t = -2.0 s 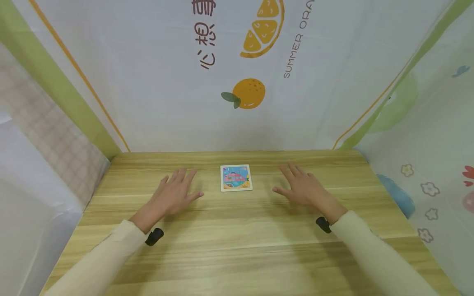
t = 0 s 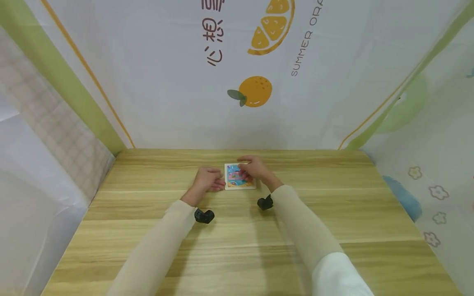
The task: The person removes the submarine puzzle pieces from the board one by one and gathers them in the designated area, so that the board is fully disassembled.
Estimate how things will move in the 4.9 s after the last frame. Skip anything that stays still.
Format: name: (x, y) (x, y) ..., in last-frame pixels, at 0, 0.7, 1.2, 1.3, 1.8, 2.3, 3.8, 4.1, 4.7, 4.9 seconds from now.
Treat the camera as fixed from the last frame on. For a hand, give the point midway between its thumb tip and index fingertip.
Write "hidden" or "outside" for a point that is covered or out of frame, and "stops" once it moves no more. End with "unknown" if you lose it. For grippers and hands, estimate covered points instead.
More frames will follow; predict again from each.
right hand: (234, 163) (229, 171) (228, 175) stops

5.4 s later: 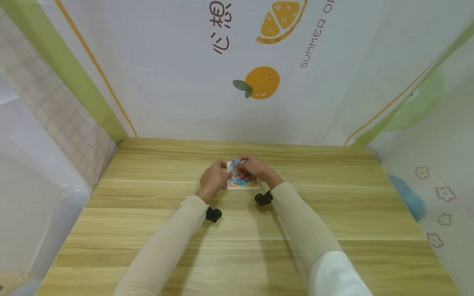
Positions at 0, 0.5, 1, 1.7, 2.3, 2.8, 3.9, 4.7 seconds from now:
blue and purple corner puzzle piece: (236, 164) (258, 157) (265, 160) stops
right hand: (231, 166) (254, 160) (262, 158) (260, 160) (256, 159) (242, 163) (239, 168) (241, 170)

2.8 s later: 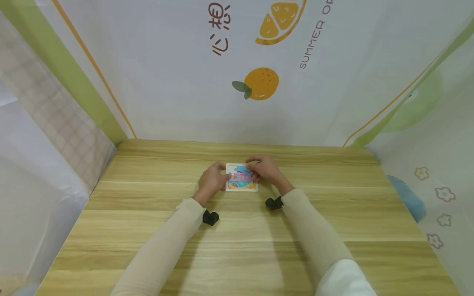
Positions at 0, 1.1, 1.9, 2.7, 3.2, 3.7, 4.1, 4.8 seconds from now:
blue edge puzzle piece: (241, 169) (242, 168) (242, 168) (257, 157) (274, 160) stops
right hand: (242, 164) (239, 169) (240, 171) (255, 160) (273, 157) (276, 161) (274, 162) (272, 160)

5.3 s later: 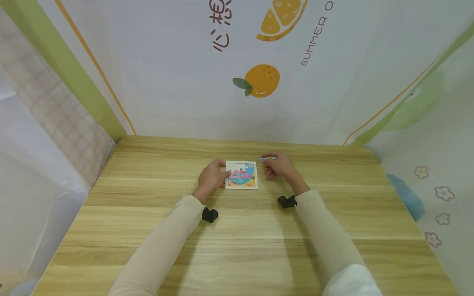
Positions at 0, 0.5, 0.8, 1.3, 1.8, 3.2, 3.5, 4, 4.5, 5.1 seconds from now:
light blue corner puzzle piece: (250, 168) (250, 168) (250, 168) (250, 168) (250, 167) (249, 167) (250, 166) (270, 158) (290, 162) (290, 162)
right hand: (258, 160) (248, 166) (246, 168) (246, 168) (246, 167) (247, 167) (247, 165) (269, 156) (288, 157) (288, 159)

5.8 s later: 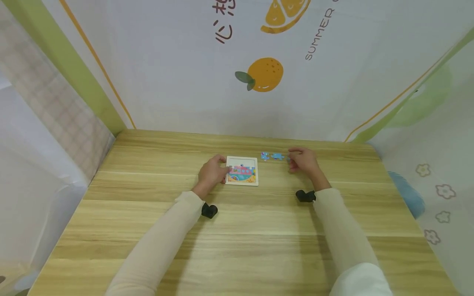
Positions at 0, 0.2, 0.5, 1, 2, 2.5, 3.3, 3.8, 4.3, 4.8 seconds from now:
pink submarine edge puzzle piece: (233, 169) (233, 169) (233, 169) (233, 169) (232, 168) (235, 165) (260, 163) (265, 165) stops
right hand: (285, 153) (275, 153) (257, 157) (238, 164) (231, 168) (234, 169) (260, 163) (264, 167) stops

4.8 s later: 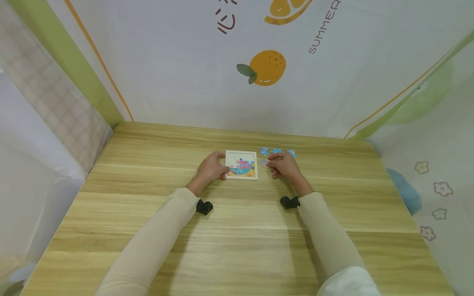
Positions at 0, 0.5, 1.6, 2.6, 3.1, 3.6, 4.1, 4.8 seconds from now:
pink submarine center puzzle piece: (242, 164) (242, 164) (242, 164) (249, 162) (275, 161) (281, 164) (281, 164) hidden
right hand: (264, 163) (260, 160) (239, 165) (245, 165) (269, 160) (276, 163) (276, 162) (256, 160)

